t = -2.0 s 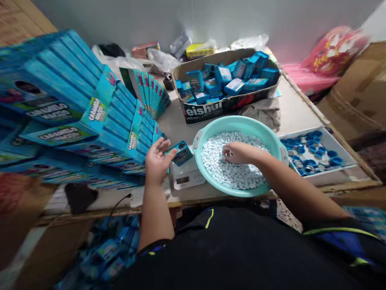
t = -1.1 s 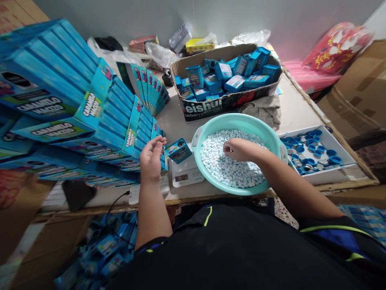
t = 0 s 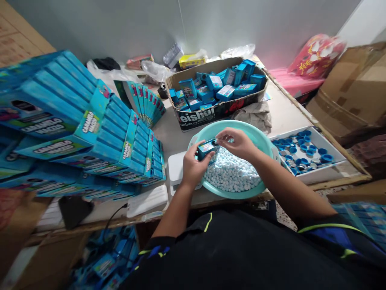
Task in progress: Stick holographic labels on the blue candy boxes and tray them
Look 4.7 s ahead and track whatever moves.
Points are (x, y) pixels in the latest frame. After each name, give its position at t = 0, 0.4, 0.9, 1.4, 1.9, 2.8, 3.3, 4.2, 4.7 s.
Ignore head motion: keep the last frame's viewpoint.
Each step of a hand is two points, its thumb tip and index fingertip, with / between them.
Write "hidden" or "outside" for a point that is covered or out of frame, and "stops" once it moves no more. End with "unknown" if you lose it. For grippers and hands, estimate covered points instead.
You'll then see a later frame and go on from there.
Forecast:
small blue candy box: (207, 149) (207, 150) (211, 150) (210, 151) (211, 154) (210, 152) (210, 152) (210, 152) (188, 149)
left hand: (213, 153)/(206, 142) (210, 152)/(202, 141) (216, 155)/(209, 144) (213, 154)/(208, 143) (212, 157)/(211, 146) (213, 156)/(209, 144) (213, 155)/(209, 142) (213, 155)/(208, 143) (187, 153)/(174, 142)
right hand: (216, 141)/(215, 141) (221, 140)/(217, 141) (229, 163)/(229, 164) (231, 166)/(228, 166) (226, 150)/(224, 151) (218, 142)/(213, 137) (216, 142)/(214, 141) (216, 141)/(214, 144) (218, 151)/(216, 140)

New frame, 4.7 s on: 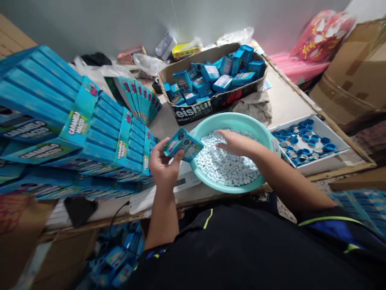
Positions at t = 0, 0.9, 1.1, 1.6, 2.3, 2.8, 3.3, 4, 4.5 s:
small blue candy box: (183, 146) (172, 156) (172, 156) (172, 156) (182, 144) (172, 153) (173, 155) (173, 155) (161, 158)
left hand: (183, 149)/(169, 139) (164, 155)/(159, 149) (162, 155)/(159, 150) (163, 156)/(161, 152) (180, 150)/(183, 136) (177, 156)/(168, 146) (168, 152)/(158, 144) (160, 151)/(157, 148) (171, 161)/(160, 147)
right hand: (216, 145)/(213, 135) (223, 160)/(222, 161) (221, 161)/(221, 161) (220, 162)/(221, 161) (220, 162)/(221, 161) (220, 163)/(221, 161) (219, 162)/(221, 161) (218, 167)/(221, 165) unknown

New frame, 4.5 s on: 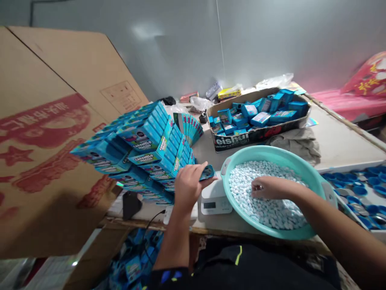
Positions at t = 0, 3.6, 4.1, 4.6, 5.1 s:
left hand: (213, 177)/(207, 164) (259, 192)/(263, 190) (265, 201)/(265, 188) (257, 200)/(260, 193) (299, 203)/(284, 168)

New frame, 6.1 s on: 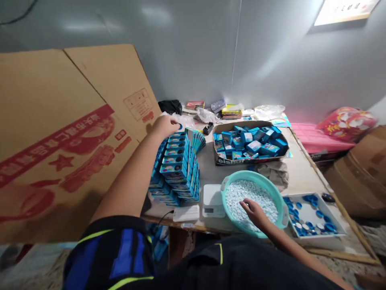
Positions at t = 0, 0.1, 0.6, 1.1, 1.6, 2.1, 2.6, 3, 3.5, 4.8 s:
handful of round blue caps: hidden hidden hidden hidden hidden (246, 169) (270, 184) (259, 179) hidden hidden
round blue cap: hidden hidden hidden hidden (195, 168) (178, 141) (178, 140) (181, 143) hidden hidden
round blue cap: hidden hidden hidden hidden hidden hidden hidden hidden (222, 180) (182, 153)
right hand: (240, 201)/(244, 209) (235, 198)/(237, 207) (237, 198)/(239, 207) (241, 189)/(243, 199) (196, 155)/(198, 166) (241, 167)/(240, 174) (266, 178)/(261, 185) (253, 173)/(250, 182) (224, 168)/(221, 183) (227, 176)/(225, 182)

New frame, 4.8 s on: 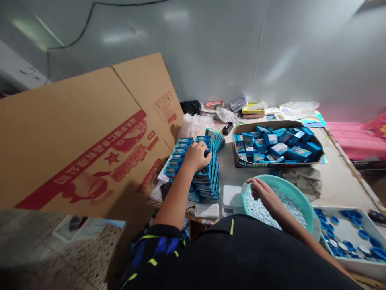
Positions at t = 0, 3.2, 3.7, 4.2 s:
left hand: (211, 152)/(209, 151) (202, 167)/(202, 160) (199, 167)/(202, 160) (263, 202)/(261, 185)

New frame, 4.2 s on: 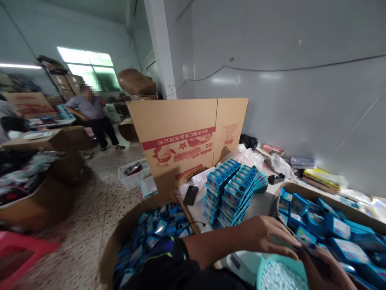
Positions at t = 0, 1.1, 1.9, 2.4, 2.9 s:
handful of round blue caps: hidden (321, 273) outside (284, 277) outside
round blue cap: hidden (240, 184) (269, 200) (274, 265) (246, 179)
left hand: (295, 260)/(300, 243) (242, 189)/(240, 186) (271, 210)/(271, 208) (283, 278)/(286, 269) (247, 180)/(251, 180)
right hand: (296, 244)/(303, 246) (311, 264)/(312, 272) outside (280, 277)/(271, 272) outside

